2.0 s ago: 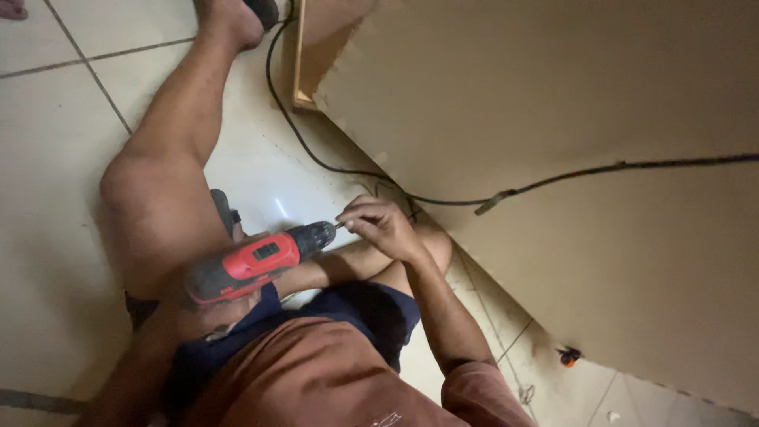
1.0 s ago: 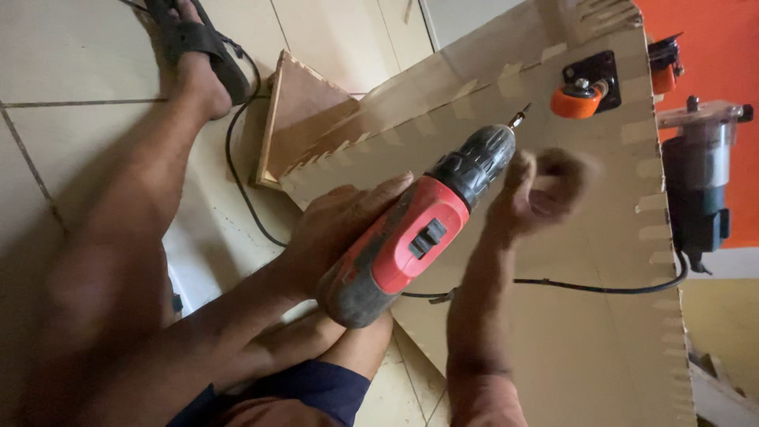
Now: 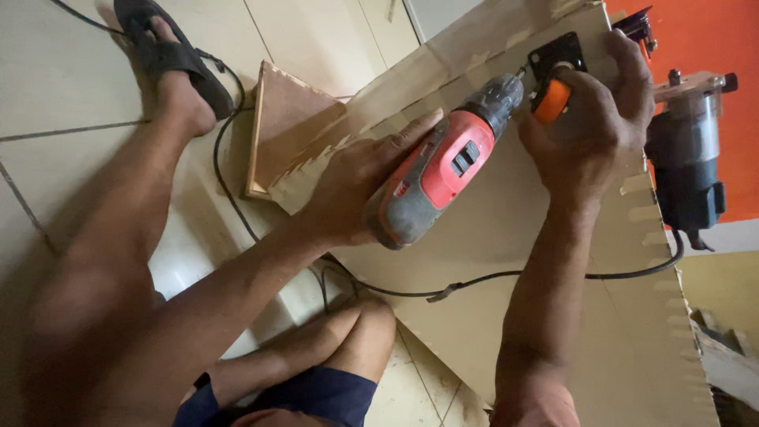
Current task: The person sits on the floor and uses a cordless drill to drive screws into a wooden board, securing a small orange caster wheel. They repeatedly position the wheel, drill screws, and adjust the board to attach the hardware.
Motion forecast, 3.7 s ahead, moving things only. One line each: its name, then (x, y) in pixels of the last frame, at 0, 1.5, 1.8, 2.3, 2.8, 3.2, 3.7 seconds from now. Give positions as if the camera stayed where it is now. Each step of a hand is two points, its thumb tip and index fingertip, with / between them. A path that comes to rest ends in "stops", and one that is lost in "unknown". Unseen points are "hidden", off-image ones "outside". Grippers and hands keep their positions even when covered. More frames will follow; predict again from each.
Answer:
red and black cordless drill: (448, 168) (440, 143) (459, 134) (452, 144) (451, 142) (448, 137) (450, 130)
orange caster wheel: (555, 83) (541, 88) (543, 90) (538, 99) stops
left hand: (426, 201)/(431, 110) (423, 178)/(448, 104) (436, 174)/(473, 76) (440, 171)/(492, 88) (437, 174)/(482, 91) (434, 168)/(474, 97) (447, 168)/(488, 92)
right hand: (541, 115)/(560, 79) (521, 112)/(553, 83) (535, 110)/(550, 90) (532, 121)/(550, 90) stops

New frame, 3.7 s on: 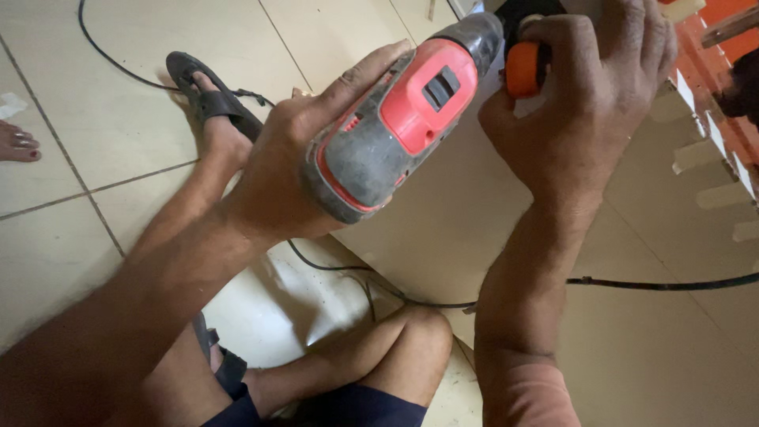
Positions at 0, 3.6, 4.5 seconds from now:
red and black cordless drill: (406, 119) (232, 274) (232, 274)
orange caster wheel with brake: hidden (410, 403) (328, 393)
left hand: (398, 165)/(402, 61) (293, 360)/(295, 325) (291, 374)/(307, 359)
right hand: (531, 85)/(535, 42) (388, 410)/(462, 376) (344, 399)/(358, 348)

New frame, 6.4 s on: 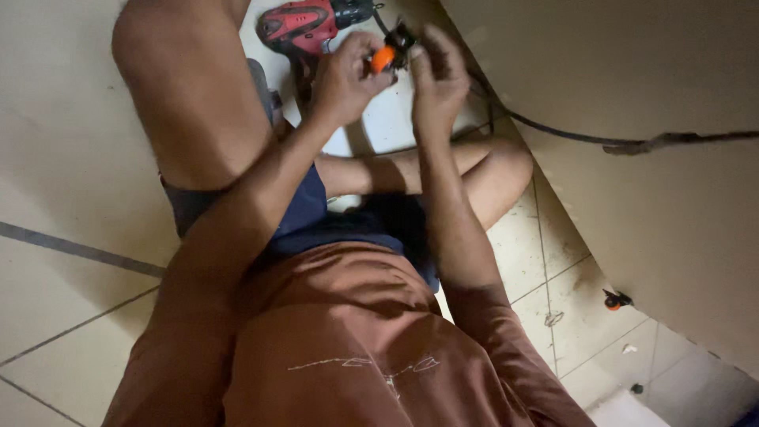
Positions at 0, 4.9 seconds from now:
orange caster wheel with brake: (389, 53) outside
left hand: (391, 77)/(378, 50) outside
right hand: (418, 54)/(428, 33) outside

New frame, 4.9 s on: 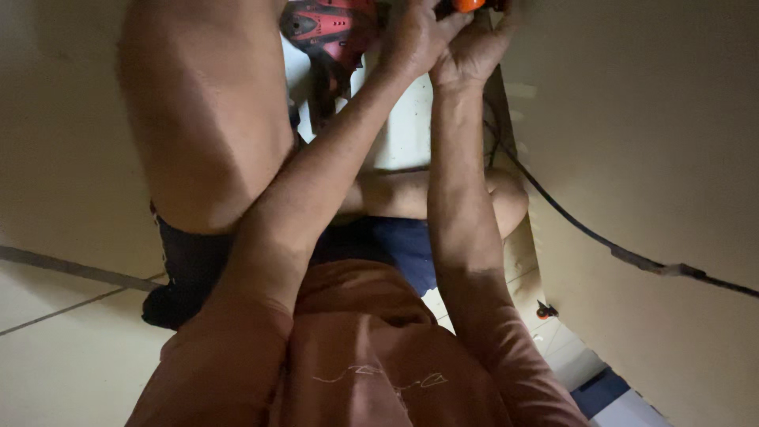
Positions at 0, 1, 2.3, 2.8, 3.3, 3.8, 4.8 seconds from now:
orange caster wheel with brake: (474, 5) outside stops

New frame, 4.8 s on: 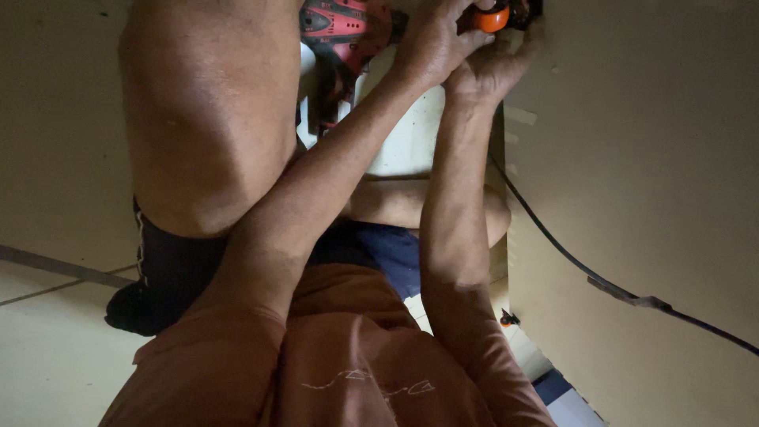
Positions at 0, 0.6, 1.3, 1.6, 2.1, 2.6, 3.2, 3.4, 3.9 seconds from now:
orange caster wheel with brake: (500, 15) (499, 15) (496, 16) (487, 5) outside outside outside outside outside
left hand: (488, 38)/(483, 2) (488, 39)/(481, 2) (484, 37)/(479, 1) (449, 15)/outside (264, 42)/(247, 11) (90, 75)/(62, 63) (88, 71)/(44, 56) (96, 65)/(56, 49) (99, 14)/outside
right hand: (536, 28)/(506, 0) (536, 24)/outside (532, 19)/outside (528, 4)/outside outside outside outside outside outside

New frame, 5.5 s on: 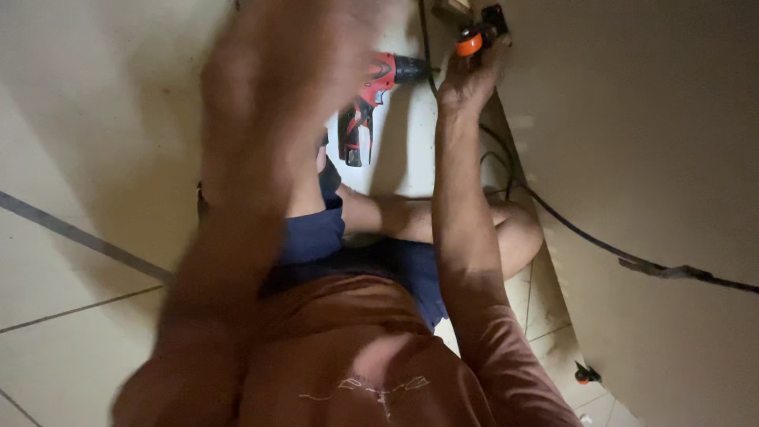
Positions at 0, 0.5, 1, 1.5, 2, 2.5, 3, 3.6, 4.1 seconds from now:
left hand: (362, 25)/(368, 23) (451, 61)/(452, 60) (451, 61)/(456, 55) (448, 64)/(460, 55) (430, 51)/(435, 53) (446, 32)/(451, 29) (423, 24)/(428, 20) (435, 47)/(435, 47) (437, 48)/(437, 52)
right hand: (513, 28)/(498, 6) (508, 36)/(492, 19) (510, 38)/(493, 21) (508, 41)/(488, 27) (511, 33)/(498, 19) (514, 34)/(497, 19) (513, 35)/(497, 26) stops

